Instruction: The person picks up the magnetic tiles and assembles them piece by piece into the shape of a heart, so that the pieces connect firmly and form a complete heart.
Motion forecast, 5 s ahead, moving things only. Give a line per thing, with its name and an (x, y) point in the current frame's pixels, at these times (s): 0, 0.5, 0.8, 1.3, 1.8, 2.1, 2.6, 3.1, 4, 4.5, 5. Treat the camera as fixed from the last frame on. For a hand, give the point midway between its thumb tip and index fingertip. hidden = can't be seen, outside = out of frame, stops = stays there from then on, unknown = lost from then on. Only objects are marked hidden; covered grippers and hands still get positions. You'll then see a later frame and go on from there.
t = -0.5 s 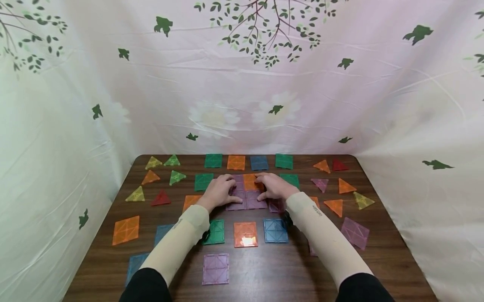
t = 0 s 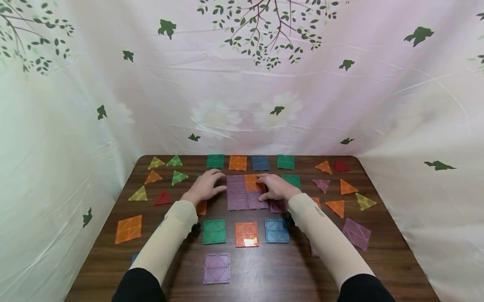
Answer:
green square magnetic tile: (207, 180) (209, 181) (213, 178) (235, 172) stops
left hand: (228, 183) (213, 181) (219, 175) (240, 170) (245, 168) stops
right hand: (260, 191) (261, 191) (260, 192) (263, 182) (264, 178) (265, 176) (263, 175) (260, 179) (262, 162) stops

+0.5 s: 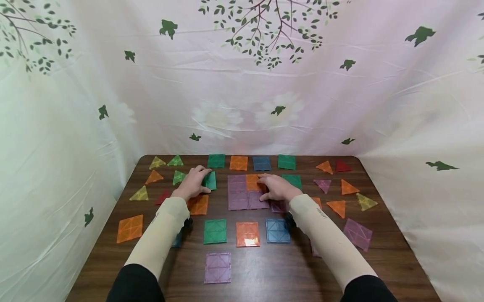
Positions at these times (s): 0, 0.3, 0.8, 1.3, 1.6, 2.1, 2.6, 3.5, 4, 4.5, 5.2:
green square magnetic tile: (209, 180) (214, 178) (236, 172) stops
blue square magnetic tile: (262, 163) (262, 163) (262, 163) (262, 163) (262, 163) (262, 163) (262, 163) (259, 163) (259, 163) (262, 166) (254, 170)
left hand: (214, 181) (220, 175) (241, 170) (246, 168) stops
right hand: (262, 191) (261, 192) (263, 182) (265, 178) (266, 176) (264, 175) (261, 179) (263, 162) (264, 161) (265, 163) (257, 167)

